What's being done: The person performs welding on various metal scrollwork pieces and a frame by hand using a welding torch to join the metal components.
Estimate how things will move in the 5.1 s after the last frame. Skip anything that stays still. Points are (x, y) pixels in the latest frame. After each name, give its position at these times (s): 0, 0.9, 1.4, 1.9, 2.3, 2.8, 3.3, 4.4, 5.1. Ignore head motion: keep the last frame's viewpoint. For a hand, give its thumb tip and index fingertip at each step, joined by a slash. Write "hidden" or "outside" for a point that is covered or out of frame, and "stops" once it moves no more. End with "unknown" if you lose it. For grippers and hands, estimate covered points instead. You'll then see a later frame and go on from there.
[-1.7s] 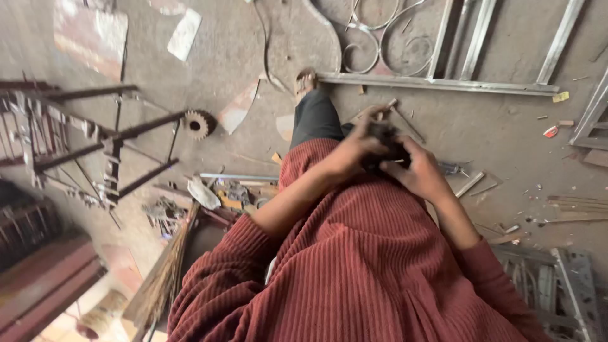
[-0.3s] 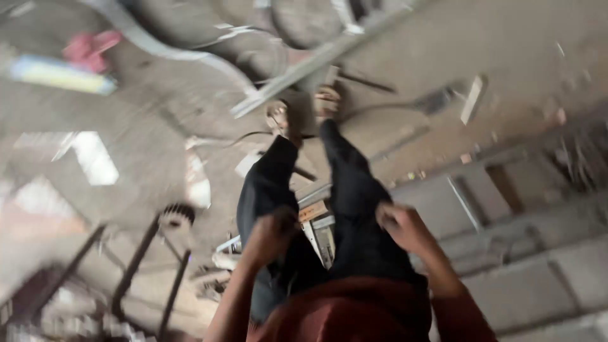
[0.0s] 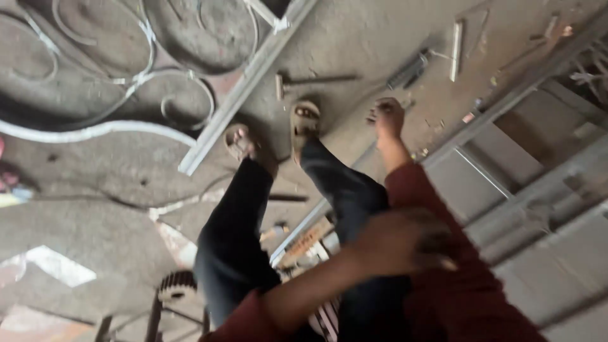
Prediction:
welding electrode holder with rod: (409, 71) (429, 95) (415, 30) (345, 52) (269, 77) (294, 58) (266, 49) (399, 24) (380, 25)
dark work glove rag: (432, 242) hidden hidden (307, 205) (131, 227) (165, 191) (159, 171) (243, 56) (238, 57)
left hand: (447, 269)/(445, 237) (455, 161)/(451, 158) (401, 199)/(405, 188) (308, 212)/(317, 203) (139, 221)/(128, 222) (172, 177)/(161, 178) (153, 163)/(146, 159) (243, 47)/(239, 50) (238, 50)/(233, 50)
right hand: (374, 103)/(376, 100) (416, 78)/(421, 73) (360, 64)/(365, 55) (321, 69)/(323, 55) (279, 76)/(273, 59) (295, 52)/(302, 45) (275, 51)/(273, 30) (387, 16)/(399, 7) (242, 45)/(236, 35)

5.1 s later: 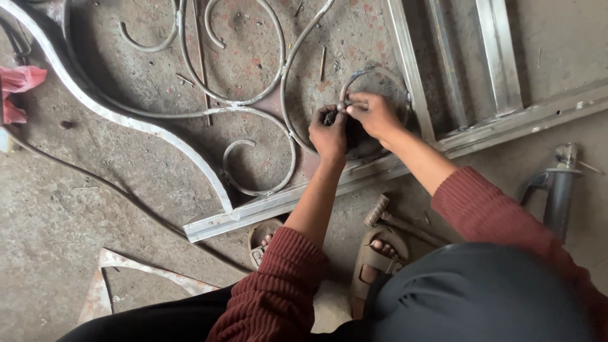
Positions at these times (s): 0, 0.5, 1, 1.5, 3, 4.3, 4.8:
welding electrode holder with rod: (559, 195) (559, 195) (559, 195) (559, 195) (567, 191) (395, 143) (391, 143)
left hand: (342, 112)/(335, 109) (335, 116)/(318, 104) (340, 122)/(330, 109) (342, 119)/(334, 113) (345, 114)/(339, 115) (345, 107)/(338, 109) (346, 107)/(339, 109)
right hand: (349, 109)/(348, 95) (357, 106)/(351, 101) (357, 106)/(356, 97) (345, 109)/(349, 102) (536, 202)/(562, 209) (376, 155)/(390, 141) (372, 154)/(386, 140)

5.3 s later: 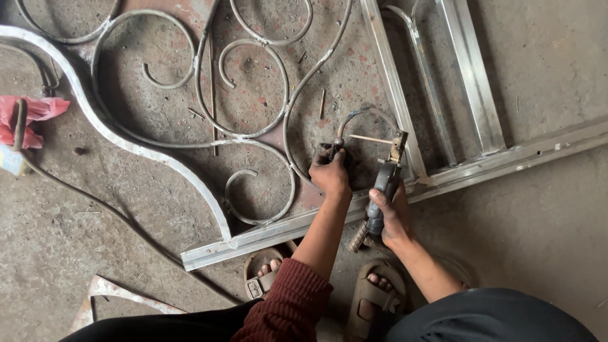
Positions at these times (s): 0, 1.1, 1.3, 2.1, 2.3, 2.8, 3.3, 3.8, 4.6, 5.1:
welding electrode holder with rod: (386, 184) (388, 182) (383, 181) (379, 180) (379, 180) (379, 182) (382, 184) (400, 187) (386, 189) (396, 186)
small metal ball: (339, 142) (340, 140) (340, 143) (339, 141) (339, 142) (339, 143) (340, 142) (361, 135) hidden hidden
left hand: (341, 150)/(334, 151) (342, 149)/(334, 151) (339, 151)/(332, 150) (341, 148)/(335, 148) (340, 149)/(335, 151) (341, 150)/(335, 150) (341, 150)/(334, 152) (328, 151)/(320, 149) (357, 156)/(357, 144) (353, 152)/(355, 149)
right hand: (373, 193)/(380, 185) (377, 190)/(380, 184) (368, 195)/(380, 180) (357, 196)/(377, 176) (355, 198)/(375, 178) (356, 201)/(371, 182) (365, 195)/(378, 182) (378, 207)/(399, 176) (370, 203)/(385, 183) (387, 187)/(390, 188)

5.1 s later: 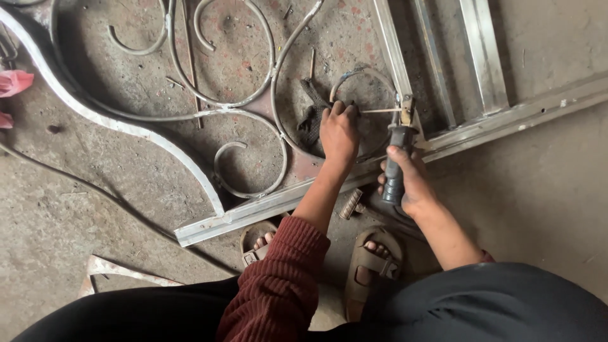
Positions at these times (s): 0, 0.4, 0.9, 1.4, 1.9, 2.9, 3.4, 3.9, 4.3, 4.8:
welding electrode holder with rod: (399, 152) (399, 143) (400, 113) (415, 139) (465, 156) (504, 165) (575, 207) (398, 157) (387, 154) (389, 151)
dark work glove rag: (315, 119) (320, 120) (317, 112) (326, 112) (335, 121) (405, 221) (431, 228) (311, 116) (340, 123) (343, 118)
metal hammer with pipe handle: (384, 219) (384, 219) (384, 219) (384, 219) (384, 219) (384, 219) (409, 222) (295, 113) (331, 116) (336, 118)
small metal ball: hidden hidden hidden (369, 101) (409, 110) (446, 109) (529, 87) (357, 127) hidden hidden
left hand: (351, 116)/(354, 111) (358, 122)/(357, 115) (352, 110)/(353, 100) (344, 108)/(346, 101) (395, 234)/(392, 226) (422, 251)/(423, 237) (428, 232)/(438, 219) (311, 117)/(306, 97) (354, 114)/(339, 108) (359, 102)/(346, 104)
right hand: (390, 152)/(393, 152) (380, 155)/(389, 142) (381, 130)/(388, 105) (393, 163)/(409, 133) (456, 174)/(460, 147) (490, 183)/(498, 153) (584, 189)/(558, 171) (380, 166)/(393, 148) (369, 167)/(384, 150) (370, 174)/(391, 149)

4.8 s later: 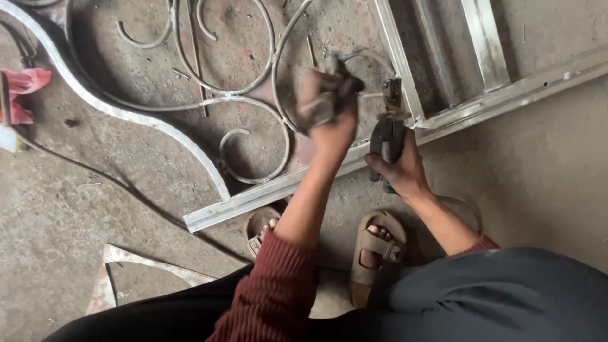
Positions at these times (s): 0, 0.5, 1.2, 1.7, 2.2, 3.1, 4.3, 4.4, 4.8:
welding electrode holder with rod: (389, 135) (411, 133) (395, 125) (400, 147) (383, 147) (389, 136) (390, 144) (393, 142) (382, 143)
dark work glove rag: (334, 93) (317, 86) (244, 84) (271, 92) (314, 158) (323, 158) (337, 171) (340, 172) (341, 180)
metal hammer with pipe handle: (328, 95) (296, 109) (252, 81) (244, 92) stops
left hand: (353, 81)/(340, 82) (323, 89)/(299, 93) (265, 87)/(250, 72) (283, 104)/(278, 92) (320, 149)/(318, 145) (334, 155)/(329, 147) (351, 175)/(352, 171) (353, 175)/(354, 170) (359, 176)/(365, 168)
right hand: (369, 159)/(390, 134) (394, 150)/(404, 133) (376, 144)/(411, 106) (386, 171)/(411, 137) (370, 161)/(388, 135) (368, 160)/(398, 126) (380, 160)/(393, 140) (373, 164)/(400, 132) (361, 166)/(387, 131)

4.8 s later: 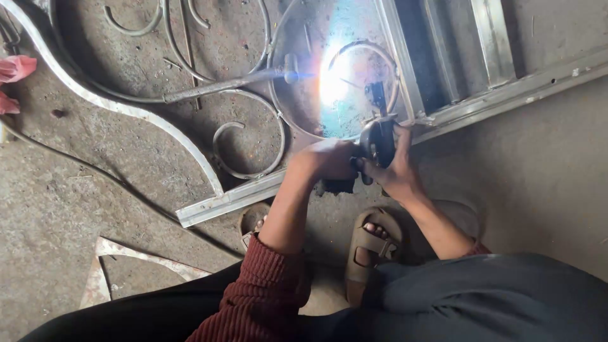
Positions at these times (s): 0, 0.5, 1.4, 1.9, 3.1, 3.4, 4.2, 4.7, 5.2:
welding electrode holder with rod: (379, 138) (378, 139) (408, 133) (408, 133) (421, 138) stops
dark work glove rag: (338, 177) (335, 174) (287, 101) (290, 135) (296, 106) (312, 110) (289, 113) (303, 107) (301, 101)
left hand: (356, 172)/(362, 164) (355, 176)/(357, 173) (290, 113)/(290, 96) (317, 127)/(316, 128) (302, 112)/(303, 97) (316, 112)/(311, 103) (292, 119)/(291, 105) (312, 102)/(304, 91) (311, 96)/(306, 88)
right hand: (357, 161)/(384, 125) (362, 165)/(386, 131) (385, 158)/(418, 122) (384, 156)/(419, 121) (398, 160)/(431, 126) stops

